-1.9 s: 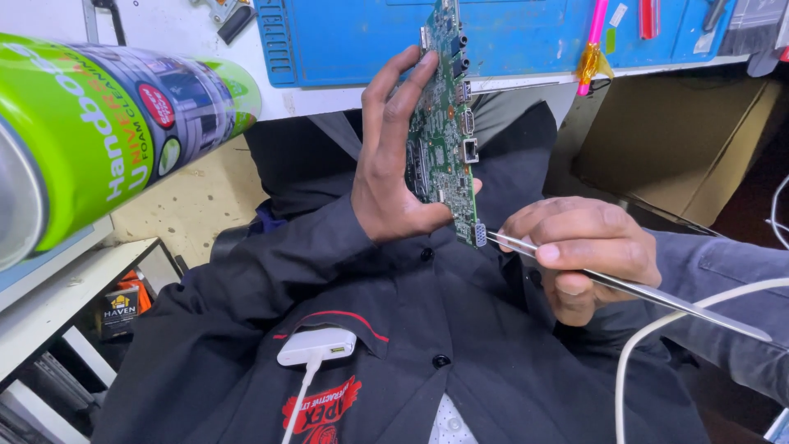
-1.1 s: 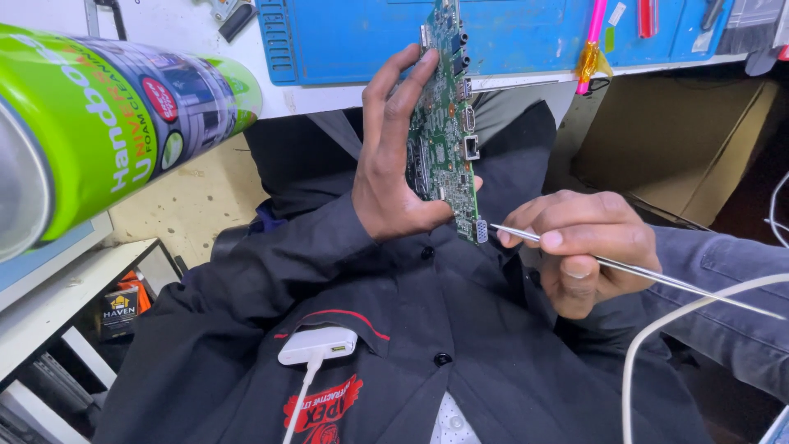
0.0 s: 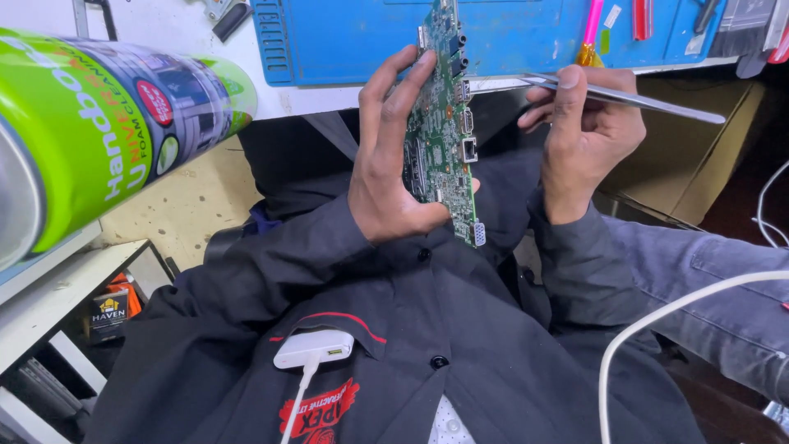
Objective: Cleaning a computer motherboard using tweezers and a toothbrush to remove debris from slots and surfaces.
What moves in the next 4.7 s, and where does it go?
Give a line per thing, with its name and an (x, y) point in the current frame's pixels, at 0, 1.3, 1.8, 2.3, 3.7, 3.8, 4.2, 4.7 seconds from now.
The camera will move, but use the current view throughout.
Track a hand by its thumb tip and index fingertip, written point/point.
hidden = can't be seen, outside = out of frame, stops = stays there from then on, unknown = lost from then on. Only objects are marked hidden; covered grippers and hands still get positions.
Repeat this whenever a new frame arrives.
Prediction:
metal tweezers: (623, 97) (628, 120) (626, 118) (638, 248) (608, 231) (606, 233) (614, 245) (616, 245)
right hand: (573, 69)/(566, 81) (594, 83)/(584, 82) (590, 84)/(577, 83) (575, 235)/(568, 207) (565, 237)/(536, 210) (548, 237)/(534, 214) (540, 239)/(541, 222) (542, 235)/(536, 224)

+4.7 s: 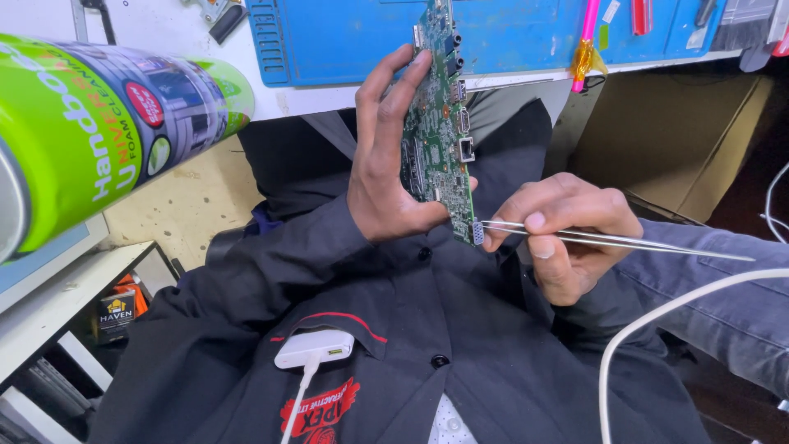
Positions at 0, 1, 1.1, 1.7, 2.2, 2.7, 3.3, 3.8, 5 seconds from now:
metal tweezers: (614, 242) (598, 258) (588, 259) (614, 281) (603, 256) (591, 252) (590, 265) stops
left hand: (479, 179)/(423, 71) (482, 197)/(433, 100) (473, 199)/(431, 113) (464, 236)/(470, 195) (464, 261)/(472, 211) (462, 257)/(463, 209) stops
right hand: (538, 233)/(533, 222) (539, 237)/(519, 209) (520, 237)/(503, 208) (526, 253)/(522, 236) (527, 248)/(519, 234) (519, 250)/(505, 236) (512, 246)/(505, 231) stops

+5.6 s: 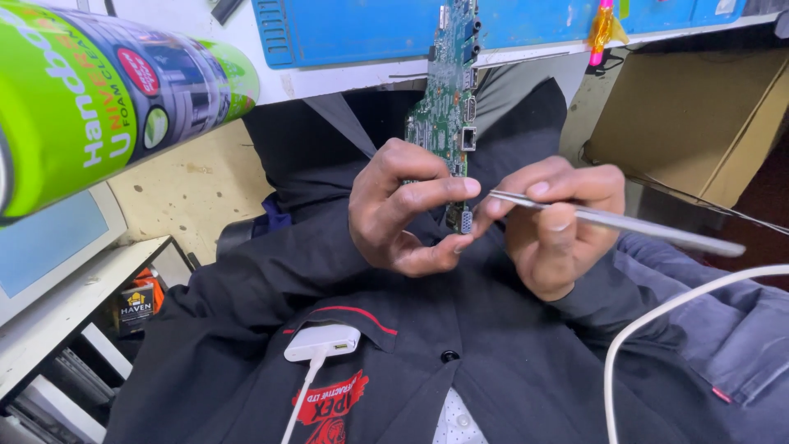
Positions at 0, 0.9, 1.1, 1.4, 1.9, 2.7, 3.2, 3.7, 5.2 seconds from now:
green computer motherboard: (446, 109) (459, 92) (459, 93) (457, 94) (447, 109) (478, 118) (487, 125) (503, 133) (497, 113)
metal tweezers: (616, 222) (522, 12) stops
pink toothbrush with taped handle: (607, 5) outside (592, 153) (584, 254) (622, 200) (560, 183) (549, 200) (543, 221) (578, 235)
left hand: (465, 236)/(469, 186) (485, 247)/(495, 189) (487, 253)/(492, 188) (483, 231)/(478, 172) (473, 219)/(446, 217) (466, 220)/(451, 211) (460, 216)/(452, 214) (467, 245)/(451, 244) (456, 207)/(430, 216)
right hand: (562, 211)/(545, 192) outside/(656, 2) (592, 185)/(601, 142) (556, 254)/(541, 216) (595, 212)/(584, 195) (536, 171)/(574, 198) (533, 179)/(555, 213) (547, 188)/(540, 222) (567, 218)/(575, 179)

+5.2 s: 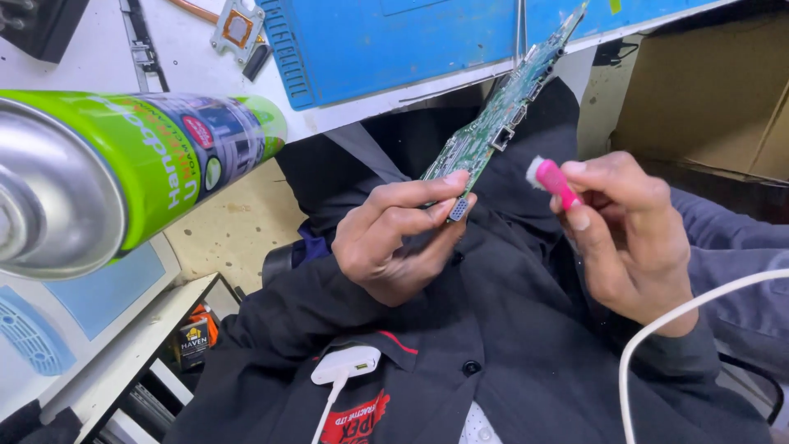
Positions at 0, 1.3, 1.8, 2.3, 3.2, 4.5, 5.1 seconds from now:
green computer motherboard: (496, 122) (493, 122) (495, 122) (510, 128) (513, 125) (528, 149) (528, 149)
pink toothbrush with taped handle: (586, 222) (529, 229) (525, 231) (586, 214) (563, 178) (556, 193) (599, 201)
right hand: (579, 209)/(580, 172) (540, 235)/(496, 194) (529, 220)/(484, 196) (607, 206)/(565, 194) (590, 177)/(546, 172) (569, 204)/(547, 190) (594, 221)/(591, 198)

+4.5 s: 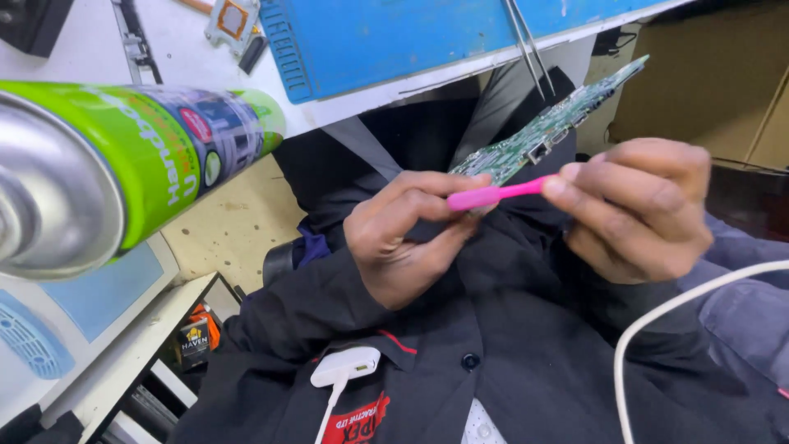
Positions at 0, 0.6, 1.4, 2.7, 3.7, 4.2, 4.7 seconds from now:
green computer motherboard: (533, 138) (532, 137) (538, 141) (523, 134) (471, 118) (454, 112) (458, 114)
metal tweezers: (519, 22) (519, 22) (519, 22) (519, 22) (519, 22) (519, 22) outside
pink toothbrush with taped handle: (561, 183) (603, 190) (603, 197) (588, 191) (646, 14) outside outside
left hand: (488, 209)/(462, 224) (482, 217)/(462, 223) (484, 221)/(464, 227) (484, 224)/(458, 233) (479, 221)/(447, 245) (457, 201)/(436, 223) (482, 206)/(455, 214)
right hand: (574, 194)/(551, 180) (599, 210)/(596, 187) (596, 206)/(601, 192) (577, 186)/(579, 195) (648, 19)/outside (496, 53)/(539, 37) (562, 21)/(572, 35)

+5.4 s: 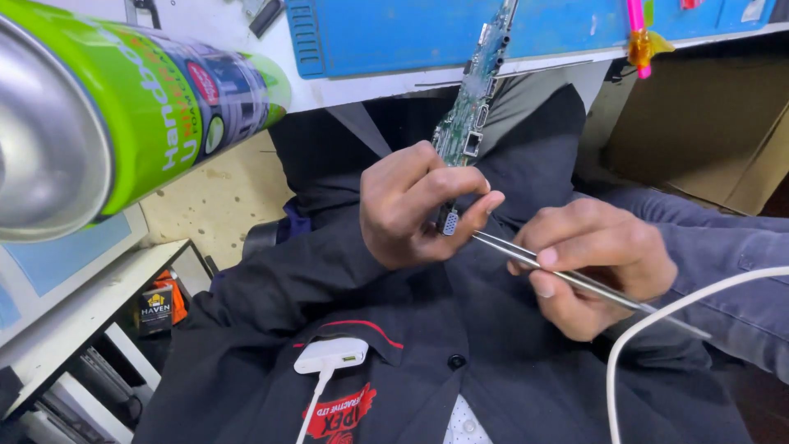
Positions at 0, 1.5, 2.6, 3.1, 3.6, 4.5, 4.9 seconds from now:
metal tweezers: (589, 285) (639, 100) (609, 123) (621, 146) (643, 127) (657, 230) (646, 286)
left hand: (499, 187)/(481, 187) (485, 182)/(478, 178) (482, 177)/(474, 179) (480, 182)/(476, 180) (483, 182)/(476, 179) (490, 187)/(481, 180) (491, 189)/(483, 184)
right hand: (538, 274)/(542, 257) (595, 50)/(597, 67) (587, 77)/(591, 76) (605, 98)/(615, 89) (626, 77)/(613, 78) (603, 193)/(627, 159) (555, 274)/(529, 238)

